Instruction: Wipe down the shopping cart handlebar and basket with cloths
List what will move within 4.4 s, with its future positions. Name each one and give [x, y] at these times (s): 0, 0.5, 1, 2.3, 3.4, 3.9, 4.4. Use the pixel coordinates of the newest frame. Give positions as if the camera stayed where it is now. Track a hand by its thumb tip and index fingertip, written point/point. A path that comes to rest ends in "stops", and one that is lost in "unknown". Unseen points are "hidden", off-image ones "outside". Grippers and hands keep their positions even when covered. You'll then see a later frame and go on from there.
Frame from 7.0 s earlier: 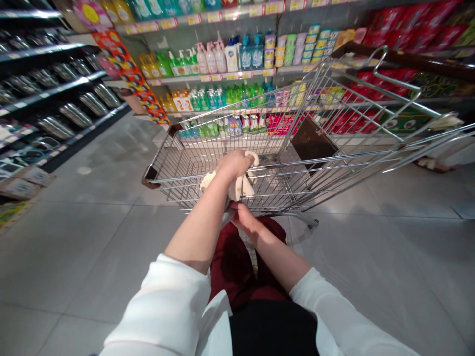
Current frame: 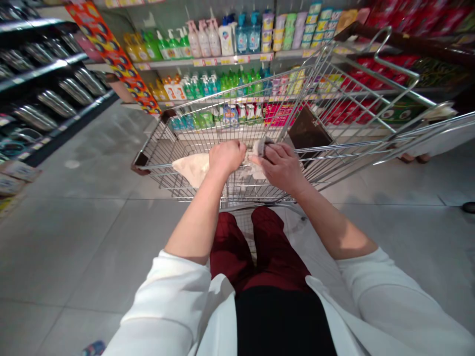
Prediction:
cream cloth: [193, 168] [193, 166] [194, 166] [193, 166] [192, 170] [198, 167] [172, 173]
gray cloth: [261, 158] [249, 203] hidden [396, 154] [316, 148] [316, 149] [278, 161]
left hand: [242, 144]/[238, 151] [241, 144]/[236, 151] [242, 143]/[236, 152] [242, 143]/[235, 153] [238, 145]/[236, 153] [245, 159]/[238, 156] [221, 153]/[221, 162]
right hand: [259, 170]/[252, 162] [246, 208]/[245, 209] unknown

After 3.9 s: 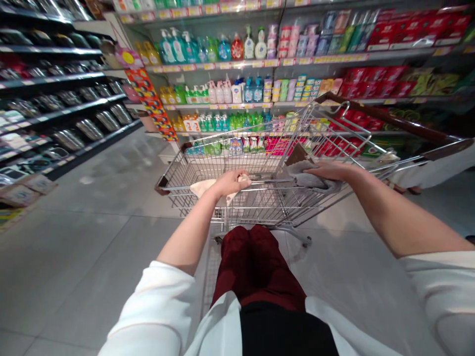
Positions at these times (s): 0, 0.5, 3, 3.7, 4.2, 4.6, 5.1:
cream cloth: [212, 187] [191, 190] [170, 198] [208, 189] [188, 196] [155, 197] [196, 189]
gray cloth: [306, 177] [276, 185] [247, 193] [249, 193] [254, 192] stops
left hand: [250, 182]/[244, 180] [230, 176]/[229, 184] [204, 180]/[204, 188] [224, 175]/[230, 179] [225, 181]/[222, 188] [179, 182]/[182, 190] [214, 193]/[211, 187]
right hand: [304, 172]/[309, 177] [250, 191]/[252, 190] [241, 203]/[242, 199] [245, 190]/[244, 192] [245, 189]/[247, 191] stops

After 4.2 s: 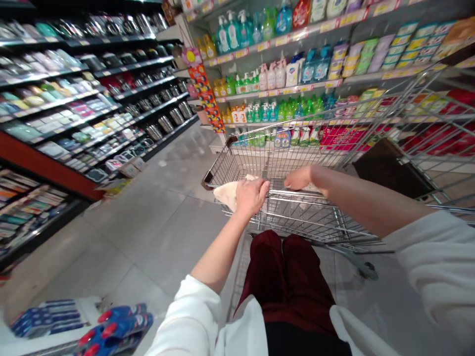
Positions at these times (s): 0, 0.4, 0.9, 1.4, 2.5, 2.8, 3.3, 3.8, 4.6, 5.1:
cream cloth: [229, 193] [200, 188] [237, 186] [236, 200] [232, 197] [232, 200] [219, 195] [225, 201] [233, 209] [217, 198]
gray cloth: [303, 198] [302, 197] [301, 197] [299, 196] [297, 195] [297, 195] stops
left hand: [269, 182]/[264, 188] [221, 175]/[223, 183] [254, 194]/[252, 186] [237, 193]/[228, 188] [246, 196]/[245, 190] [244, 201]/[242, 195] [231, 196]/[229, 192] unknown

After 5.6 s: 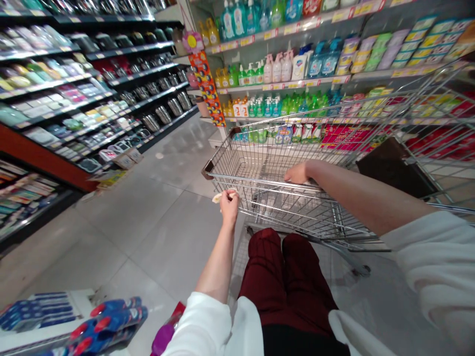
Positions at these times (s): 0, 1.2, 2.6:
cream cloth: hidden [284, 209] [303, 221]

